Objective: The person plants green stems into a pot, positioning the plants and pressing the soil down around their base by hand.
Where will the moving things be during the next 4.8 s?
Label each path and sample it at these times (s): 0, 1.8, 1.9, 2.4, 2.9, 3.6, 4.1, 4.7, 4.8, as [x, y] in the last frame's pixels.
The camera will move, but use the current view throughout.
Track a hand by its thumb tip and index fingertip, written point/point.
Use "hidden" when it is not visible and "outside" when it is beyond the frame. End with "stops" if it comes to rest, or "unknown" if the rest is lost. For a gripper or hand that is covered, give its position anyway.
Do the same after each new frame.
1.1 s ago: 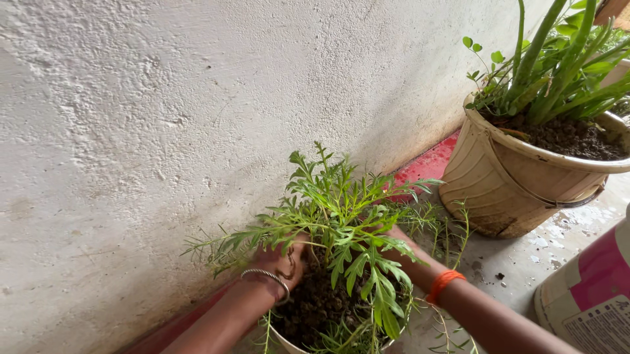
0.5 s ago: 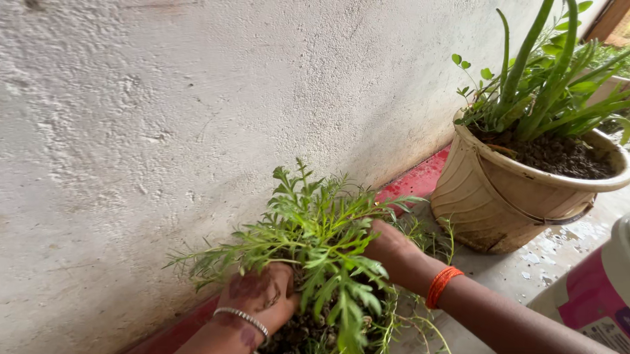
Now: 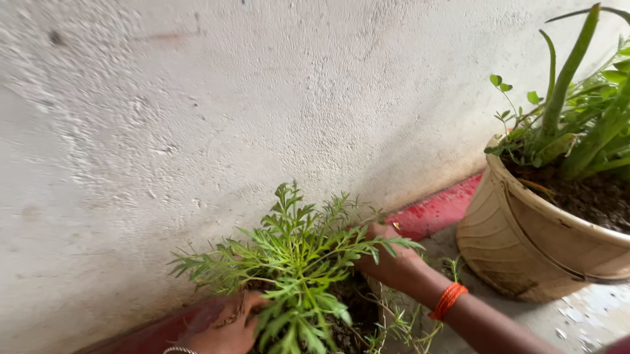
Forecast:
leafy green plant stems: [295, 261] [277, 238] [270, 235] [265, 240] [268, 241] [281, 237] [289, 230] stops
left hand: [255, 325]/[258, 308] [306, 260]/[304, 243] [304, 259]/[304, 236] [289, 260]/[282, 254] [302, 255]/[295, 253] [309, 270]/[301, 269] [331, 263]/[343, 248] [364, 246]/[322, 214] [361, 228]/[314, 210]

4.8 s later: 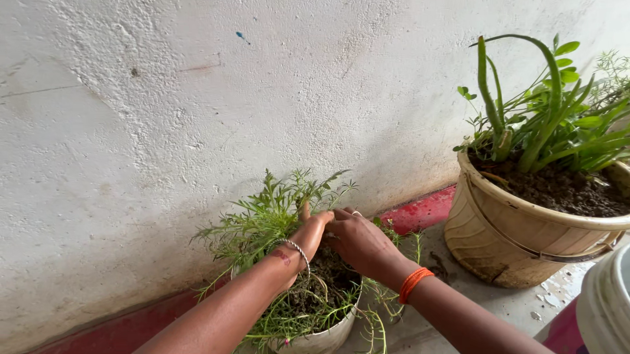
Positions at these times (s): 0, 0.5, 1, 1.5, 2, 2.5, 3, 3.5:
leafy green plant stems: [276, 214] [275, 214] [281, 219] [286, 226] [283, 222] [281, 222] [282, 214] [279, 206]
left hand: [332, 213]/[301, 202] [323, 217]/[313, 210] [343, 228]/[346, 220] [356, 214]/[355, 225] [358, 229]/[344, 236] [364, 226]/[354, 228] [356, 230]/[344, 226] [322, 220]/[330, 216]
right hand: [330, 244]/[325, 232] [344, 243]/[344, 241] [364, 194]/[339, 220] [371, 199]/[352, 220] [372, 182]/[364, 200] [364, 178]/[369, 169] [368, 210]/[363, 206] [357, 224]/[353, 216]

